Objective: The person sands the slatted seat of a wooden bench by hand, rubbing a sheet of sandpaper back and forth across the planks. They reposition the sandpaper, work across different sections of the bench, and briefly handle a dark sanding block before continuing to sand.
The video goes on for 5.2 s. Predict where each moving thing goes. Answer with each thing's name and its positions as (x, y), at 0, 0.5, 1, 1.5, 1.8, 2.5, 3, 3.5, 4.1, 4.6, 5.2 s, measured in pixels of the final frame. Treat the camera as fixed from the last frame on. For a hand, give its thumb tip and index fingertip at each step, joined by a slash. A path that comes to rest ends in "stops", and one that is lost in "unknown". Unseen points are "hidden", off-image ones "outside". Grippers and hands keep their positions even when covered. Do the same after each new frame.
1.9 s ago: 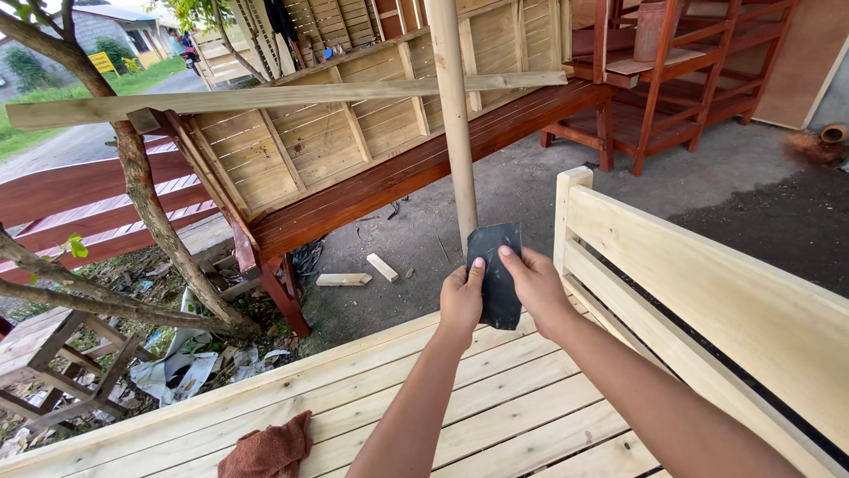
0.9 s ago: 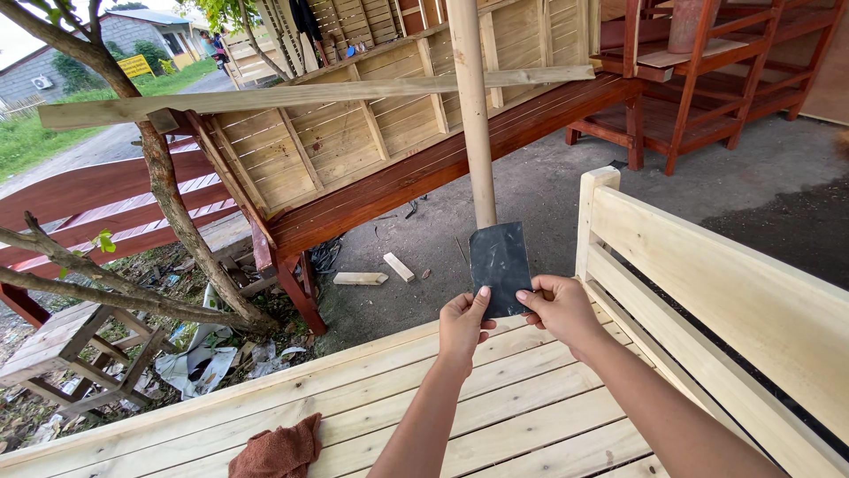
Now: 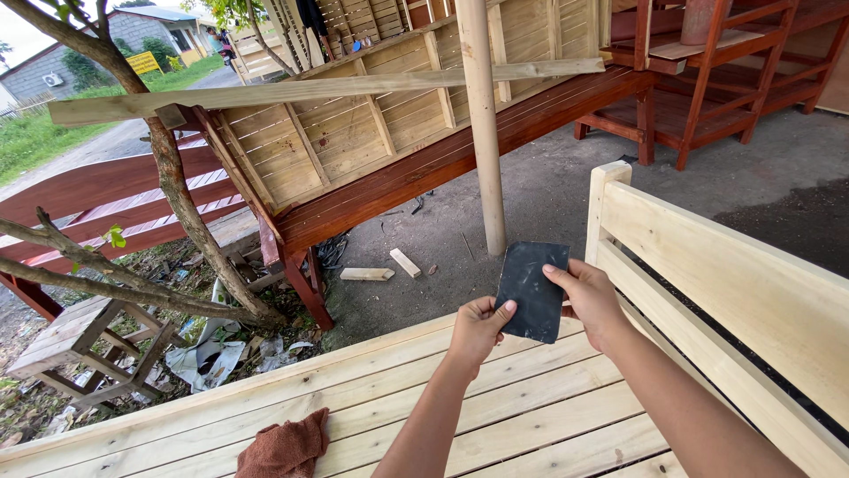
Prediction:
black sandpaper sheet with tan backing: (532, 291) (532, 307) (525, 340) (518, 334) (490, 328) (413, 474) (449, 428) (474, 416) (329, 454) (546, 442) (462, 352)
left hand: (513, 301)/(512, 315) (518, 317)/(518, 332) (504, 301)/(519, 297) (503, 303)/(516, 310) (481, 300)/(489, 306) (445, 471)/(428, 451) (467, 432)/(460, 410) (495, 433)/(485, 397) (351, 457)/(344, 439) outside/(567, 444) (453, 333)/(456, 353)
right hand: (547, 270)/(541, 277) (544, 294)/(542, 283) (529, 315)/(527, 310) (525, 296)/(528, 304) (514, 296)/(521, 292) outside/(600, 469) outside/(609, 463) outside/(603, 457) (581, 477)/(603, 453) (586, 477)/(598, 450) (513, 345)/(528, 330)

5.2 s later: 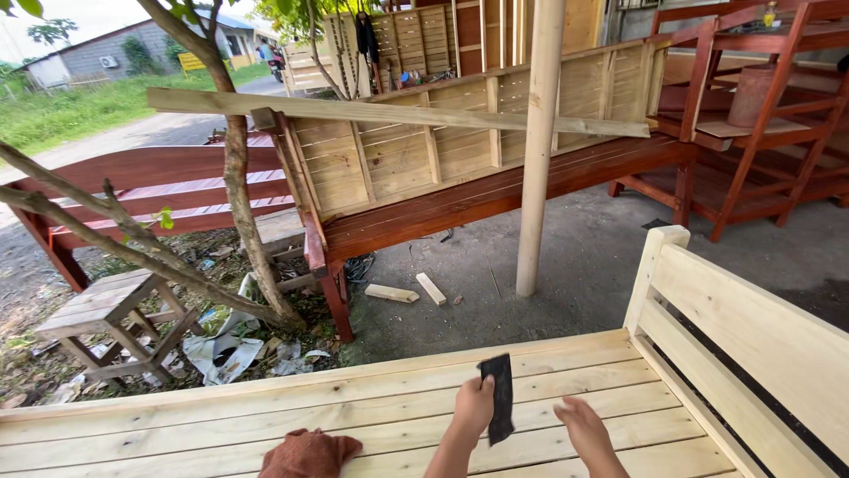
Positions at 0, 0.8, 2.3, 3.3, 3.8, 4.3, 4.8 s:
black sandpaper sheet with tan backing: (497, 397) (508, 377) (516, 378) (480, 369) (478, 387) (477, 401) (495, 403)
left hand: (491, 376)/(490, 397) (508, 357)/(510, 365) (507, 356)/(486, 345) (498, 347)/(486, 353) (493, 354)/(473, 343) (481, 358)/(481, 372) (482, 377)/(501, 383)
right hand: (552, 400)/(566, 387) (493, 417)/(513, 367) (507, 390)/(506, 386) (489, 411)/(489, 402) (494, 414)/(495, 404) (490, 415)/(488, 394) (493, 418)/(499, 388)

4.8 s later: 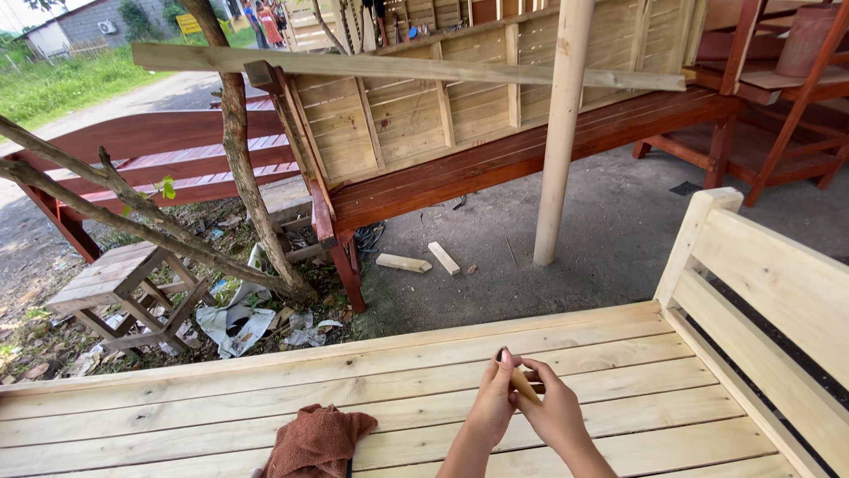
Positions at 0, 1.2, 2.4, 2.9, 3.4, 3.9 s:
black sandpaper sheet with tan backing: (517, 378) (561, 402) (565, 406) (550, 408) (557, 408) (574, 404)
left hand: (504, 352)/(523, 358) (434, 439)/(417, 409) stops
right hand: (514, 394)/(522, 363) (566, 408)/(552, 406) (542, 413)/(537, 415) (536, 415)/(532, 419) (537, 418)/(534, 418) (551, 411)/(545, 415)

